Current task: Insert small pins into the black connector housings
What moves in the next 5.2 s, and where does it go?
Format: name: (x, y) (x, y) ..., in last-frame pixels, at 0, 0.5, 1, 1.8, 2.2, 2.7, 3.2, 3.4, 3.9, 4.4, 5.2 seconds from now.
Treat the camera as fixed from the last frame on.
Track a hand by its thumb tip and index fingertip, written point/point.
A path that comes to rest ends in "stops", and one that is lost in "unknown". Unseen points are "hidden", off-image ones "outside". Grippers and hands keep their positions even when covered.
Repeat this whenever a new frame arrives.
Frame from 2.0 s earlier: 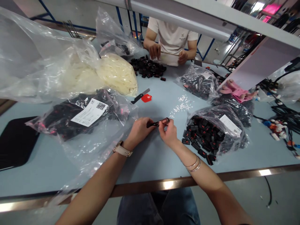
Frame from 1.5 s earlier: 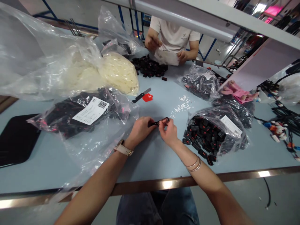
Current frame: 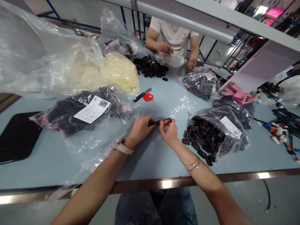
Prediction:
small metal snips with dark handles: (165, 121) (165, 121) (164, 121) (167, 120) (166, 120) (167, 117) (168, 117) (168, 120) (195, 113) (190, 109) (182, 111)
black connector housing: (151, 123) (152, 123) (152, 123) (152, 123) (122, 110) (126, 116) (117, 125) stops
black connector housing: (186, 142) (186, 142) (186, 142) (186, 142) (186, 142) (186, 142) (186, 142) (186, 142) (189, 142) (171, 136) (161, 128)
left hand: (155, 125)/(154, 124) (155, 125)/(154, 124) (155, 125)/(154, 124) (154, 125)/(155, 122) (130, 116)/(129, 113) (143, 121)/(140, 122) (147, 121)/(145, 119) (156, 126)/(157, 123) (180, 162)/(187, 147) (169, 140)/(171, 137) (161, 130)/(163, 127)
right hand: (161, 122)/(163, 123) (161, 122)/(164, 122) (159, 123)/(161, 123) (163, 121)/(166, 122) (163, 121)/(166, 122) (164, 119)/(167, 120) (164, 120)/(168, 120) (166, 119)/(169, 120) (200, 106)/(198, 109) (186, 110)/(188, 110) (178, 112)/(178, 108)

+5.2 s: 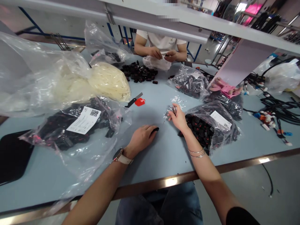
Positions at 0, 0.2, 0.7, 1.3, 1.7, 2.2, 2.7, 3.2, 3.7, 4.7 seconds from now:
small metal snips with dark handles: (174, 111) (168, 116) (170, 118) (170, 118) (160, 123) stops
right hand: (170, 112)/(169, 108) (168, 117)/(165, 116) (168, 119)/(169, 121) (169, 122)/(169, 123) (156, 125)/(157, 129) (155, 127)/(155, 129) (156, 127)/(155, 127) (156, 129)/(155, 129) (158, 129)/(157, 129) (155, 128)/(154, 129)

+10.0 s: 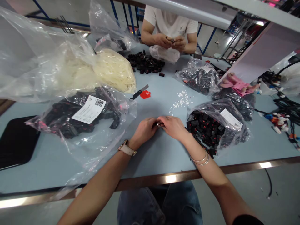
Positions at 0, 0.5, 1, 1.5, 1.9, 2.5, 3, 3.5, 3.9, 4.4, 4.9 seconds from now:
small metal snips with dark handles: (160, 124) (171, 117) (167, 121) (170, 118) (165, 122) (163, 122) (162, 123) (163, 123) (169, 116) (168, 118) (168, 119)
right hand: (162, 124)/(157, 122) (168, 119)/(168, 121) (165, 122)/(164, 124) (166, 121)/(165, 123) (163, 122)/(161, 123) (163, 123)/(160, 122) (162, 124)/(160, 123) (161, 123)/(158, 123) (171, 109)/(164, 115) (167, 112)/(162, 120) (166, 113)/(161, 120)

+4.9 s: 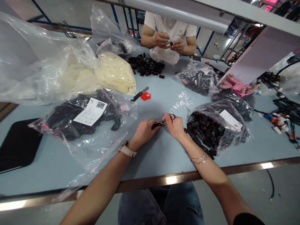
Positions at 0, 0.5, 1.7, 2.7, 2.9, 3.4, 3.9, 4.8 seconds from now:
small metal snips with dark handles: (168, 120) (166, 118) hidden (167, 120) (167, 119) (172, 116) (179, 112) (182, 111)
black connector housing: (157, 125) (157, 125) (156, 125) (156, 125) (156, 125) (134, 115) hidden hidden
black connector housing: (186, 131) (186, 131) (186, 131) (186, 131) (186, 131) hidden hidden (177, 135)
left hand: (159, 127)/(160, 126) (158, 127)/(159, 126) (158, 127)/(159, 126) (159, 126)/(159, 125) (159, 127)/(159, 124) (135, 116)/(133, 114) (128, 113)/(126, 112) (166, 138)/(176, 135)

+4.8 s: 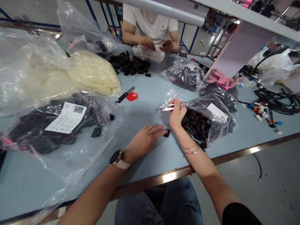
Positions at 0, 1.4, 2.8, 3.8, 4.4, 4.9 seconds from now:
small metal snips with dark handles: (171, 108) (161, 109) (159, 119) (154, 124) (153, 128) (156, 127)
black connector housing: (167, 133) (153, 126) (148, 125) (145, 126) stops
left hand: (157, 137)/(166, 133) (149, 127)/(155, 125) (148, 127)/(151, 124) stops
right hand: (175, 99)/(166, 104) (161, 111)/(161, 112) (151, 123)/(150, 124) (154, 125)/(151, 125) (154, 128)/(151, 127) (154, 128)/(150, 126)

